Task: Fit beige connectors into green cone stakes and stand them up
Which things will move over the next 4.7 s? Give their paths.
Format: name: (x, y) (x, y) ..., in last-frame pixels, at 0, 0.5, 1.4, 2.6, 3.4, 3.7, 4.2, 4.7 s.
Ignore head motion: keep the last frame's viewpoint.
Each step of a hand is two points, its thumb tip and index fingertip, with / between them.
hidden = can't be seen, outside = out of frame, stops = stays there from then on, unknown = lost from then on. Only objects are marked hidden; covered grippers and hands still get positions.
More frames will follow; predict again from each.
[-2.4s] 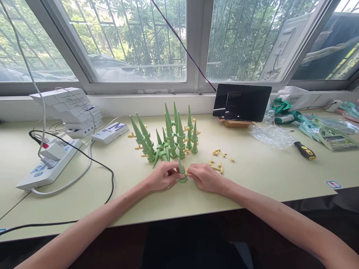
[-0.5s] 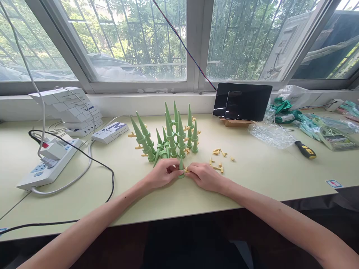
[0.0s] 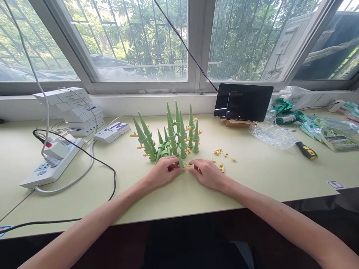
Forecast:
small beige valve cap: hidden hidden (218, 151) (216, 152) (215, 152) (215, 152) (191, 152) (182, 166)
left hand: (183, 168)/(177, 172) (181, 163)/(179, 160) (168, 151)/(172, 152) (170, 154)/(174, 156) (168, 154)/(173, 158) (168, 153)/(173, 154) (172, 161)/(175, 160) (177, 167)/(180, 169)
right hand: (190, 170)/(188, 166) (191, 166)/(189, 160) (219, 148)/(218, 150) (218, 153)/(217, 157) (219, 154)/(219, 158) (218, 152)/(218, 155) (196, 156)/(193, 157) (185, 169)/(183, 171)

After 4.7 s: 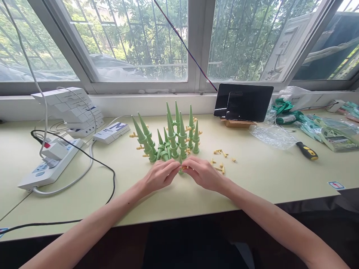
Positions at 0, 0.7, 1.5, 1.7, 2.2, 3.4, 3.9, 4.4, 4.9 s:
small beige valve cap: (182, 167) (182, 166) (191, 153) (192, 152) (191, 153) hidden hidden hidden hidden
left hand: (177, 168)/(179, 170) (177, 167)/(178, 170) (181, 166)/(180, 159) (183, 168)/(182, 164) (182, 163)/(180, 164) stops
right hand: (185, 170)/(182, 171) (186, 170)/(183, 170) (195, 157)/(192, 158) (196, 156)/(193, 157) (195, 157)/(193, 157) (189, 164)/(188, 163) (188, 166)/(188, 166) stops

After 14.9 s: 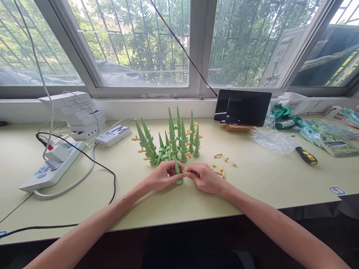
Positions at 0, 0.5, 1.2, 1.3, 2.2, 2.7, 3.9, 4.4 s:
green cone stake: (178, 172) (180, 171) (183, 172) (183, 172) (190, 175) (213, 123) (199, 130) (200, 130)
left hand: (185, 175)/(184, 173) (185, 173)/(185, 171) (188, 177)/(177, 181) (188, 179)/(179, 182) (178, 172)/(183, 173) (173, 173)/(183, 175) (175, 178)/(182, 181) (175, 178)/(182, 181)
right hand: (188, 174)/(191, 180) (189, 170)/(191, 177) (184, 175)/(185, 173) (184, 175)/(184, 172) (191, 173)/(194, 177) (215, 116)/(215, 120) (197, 122)/(202, 127) (194, 123)/(203, 127)

